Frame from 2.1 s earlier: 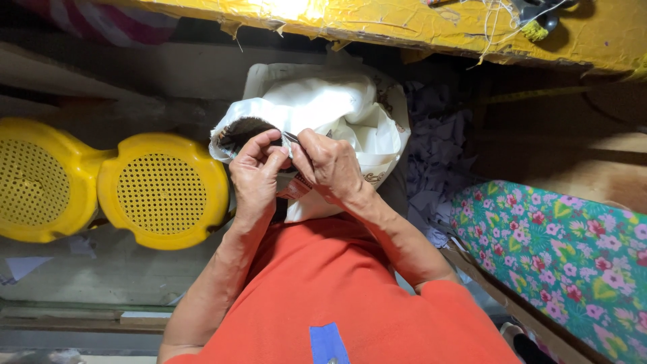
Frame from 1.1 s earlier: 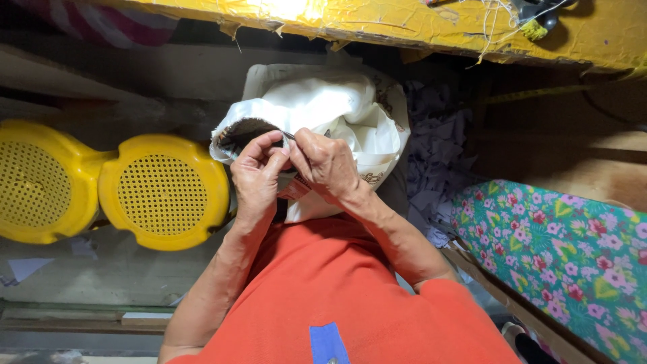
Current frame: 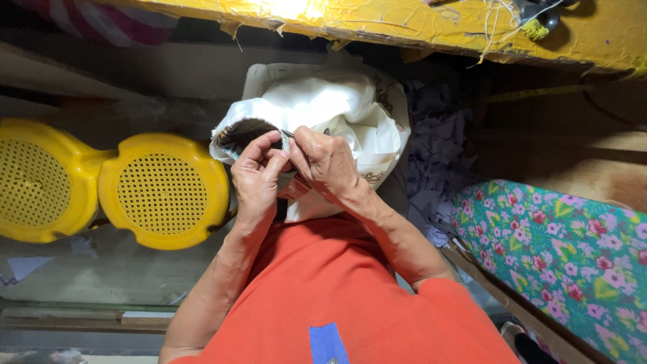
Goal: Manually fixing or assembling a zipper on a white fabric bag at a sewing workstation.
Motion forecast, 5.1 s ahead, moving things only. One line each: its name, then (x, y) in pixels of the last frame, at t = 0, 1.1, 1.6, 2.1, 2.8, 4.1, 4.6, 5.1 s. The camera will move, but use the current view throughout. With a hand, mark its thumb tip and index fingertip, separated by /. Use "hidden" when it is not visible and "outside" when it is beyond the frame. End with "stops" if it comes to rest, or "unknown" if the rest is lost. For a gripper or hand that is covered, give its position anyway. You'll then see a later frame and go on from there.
white fabric bag with patterned panel: (313, 121) (312, 120) (307, 118) (313, 141) (312, 149) stops
small thread snips: (293, 136) (289, 136) (301, 146) (342, 143) (345, 149) (341, 145) (352, 141) (365, 131)
left hand: (286, 152)/(277, 133) (286, 158)/(278, 136) (280, 150)/(269, 127) (297, 137)/(301, 136) (320, 148)/(324, 139) (322, 150)/(324, 139) (323, 150)/(325, 139) (322, 157)/(324, 139)
right hand: (289, 141)/(303, 153) (286, 138)/(300, 152) (282, 152)/(292, 139) (327, 138)/(321, 145) (336, 145)/(338, 152) (330, 147)/(336, 151) (330, 142)/(335, 141) (339, 128)/(341, 133)

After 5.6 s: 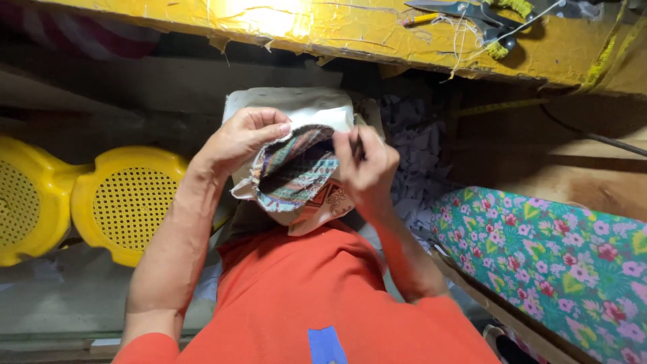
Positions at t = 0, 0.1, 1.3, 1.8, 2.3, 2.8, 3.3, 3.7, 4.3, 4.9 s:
white fabric bag with patterned panel: (298, 152) (299, 151) (306, 142) (314, 138) (313, 138) (302, 138) (296, 140) (298, 139) stops
small thread snips: (358, 148) (333, 161) (356, 161) (343, 167) (346, 166) (325, 162) (316, 187) (315, 186) (316, 179) (317, 178)
left hand: (291, 131)/(295, 132) (296, 131)/(299, 132) (298, 157)/(300, 152) (312, 149)/(312, 151) (303, 154)/(300, 143) (296, 183)/(300, 174) (284, 172)/(305, 185) (289, 168)/(297, 175) stops
right hand: (335, 131)/(338, 135) (315, 149)/(318, 156) (332, 152)/(334, 161) (321, 165)/(331, 163) (317, 161)/(317, 166) (313, 162)/(304, 140) (310, 181)/(303, 159) (313, 180)/(303, 163) (305, 178)/(313, 179) (304, 176)/(315, 180)

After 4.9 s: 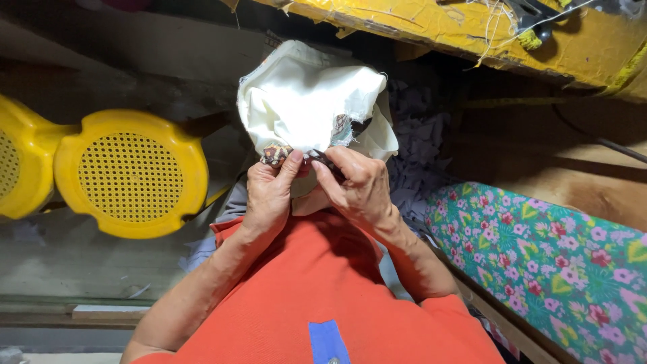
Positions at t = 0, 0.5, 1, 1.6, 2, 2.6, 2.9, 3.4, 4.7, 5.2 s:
white fabric bag with patterned panel: (313, 121) (313, 120) (314, 121) (314, 121) (313, 121) (313, 121) (313, 122) (321, 129) (335, 146) (346, 169)
small thread snips: (328, 164) (325, 163) (324, 162) (326, 162) (336, 163) (344, 161) (335, 154) (346, 154) (414, 214) (447, 216)
left hand: (300, 151)/(306, 163) (297, 149)/(302, 161) (297, 149)/(301, 162) (299, 147)/(302, 159) (299, 150)/(303, 163) (297, 146)/(309, 161) (304, 159)/(311, 177) (307, 149)/(312, 141) (250, 94)/(254, 87) (352, 134)/(358, 138)
right hand: (314, 161)/(326, 166) (311, 159)/(320, 166) (310, 159)/(316, 166) (313, 159)/(320, 166) (314, 161)/(323, 159) (321, 151)/(321, 157) (308, 154)/(311, 150) (319, 147)/(316, 149) (395, 223)/(396, 221) (442, 222)/(444, 220)

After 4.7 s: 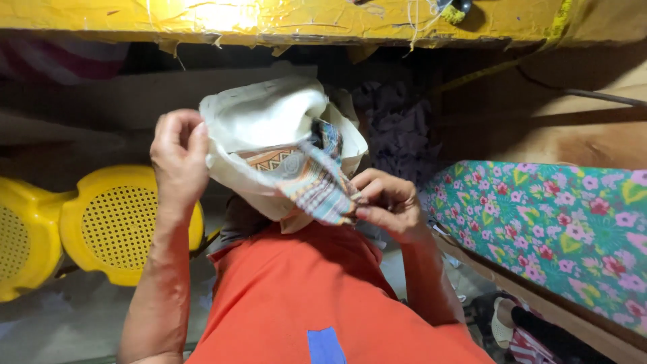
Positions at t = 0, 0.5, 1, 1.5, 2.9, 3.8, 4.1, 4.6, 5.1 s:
white fabric bag with patterned panel: (285, 154) (297, 172) (293, 192) (288, 183) (288, 175) (292, 174) (291, 173) (290, 173) (296, 170)
small thread snips: (370, 200) (406, 195) (426, 183) (358, 180) (366, 174) (356, 170) (352, 168) (360, 170) (381, 168)
left hand: (201, 125)/(203, 118) (295, 139)/(302, 140) (330, 176)/(330, 177) (339, 169)/(341, 169) (338, 172)/(341, 168) (341, 165)/(344, 164) (338, 165)/(343, 164) (340, 165)/(342, 164) (332, 155)/(336, 154)
right hand: (354, 212)/(356, 210) (402, 202)/(405, 200) (412, 179)/(415, 173) (357, 186)/(360, 179) (357, 177)/(367, 176) (350, 175)/(363, 183) (350, 173)/(362, 184) (351, 172)/(362, 172) (371, 169)/(372, 171)

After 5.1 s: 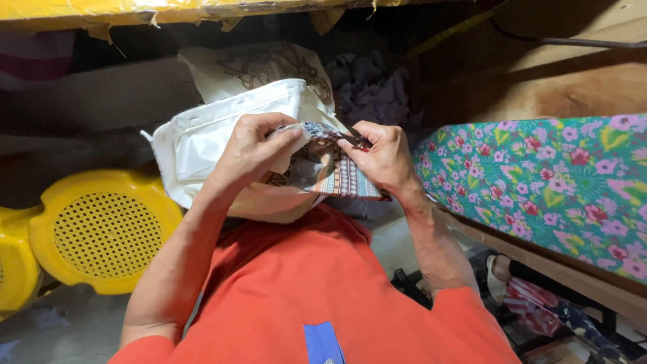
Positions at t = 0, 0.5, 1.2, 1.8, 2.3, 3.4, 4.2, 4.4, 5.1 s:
small thread snips: (356, 141) (349, 142) (317, 131) (365, 105) (519, 98) (305, 129) (327, 125) (330, 123) (305, 128)
left hand: (300, 132)/(305, 131) (292, 126)/(296, 123) (294, 128)/(297, 126) (290, 136)/(291, 118) (298, 141)/(299, 126) (288, 125)/(294, 130) (288, 132)/(293, 128) (284, 130)/(295, 129) (287, 127)/(297, 124)
right hand: (346, 143)/(347, 145) (331, 140)/(342, 132) (312, 134)/(332, 149) (341, 102)/(339, 104) (494, 79)/(481, 89) (302, 131)/(327, 145) (317, 133)/(321, 134) (320, 132)/(322, 133) (302, 131)/(326, 145)

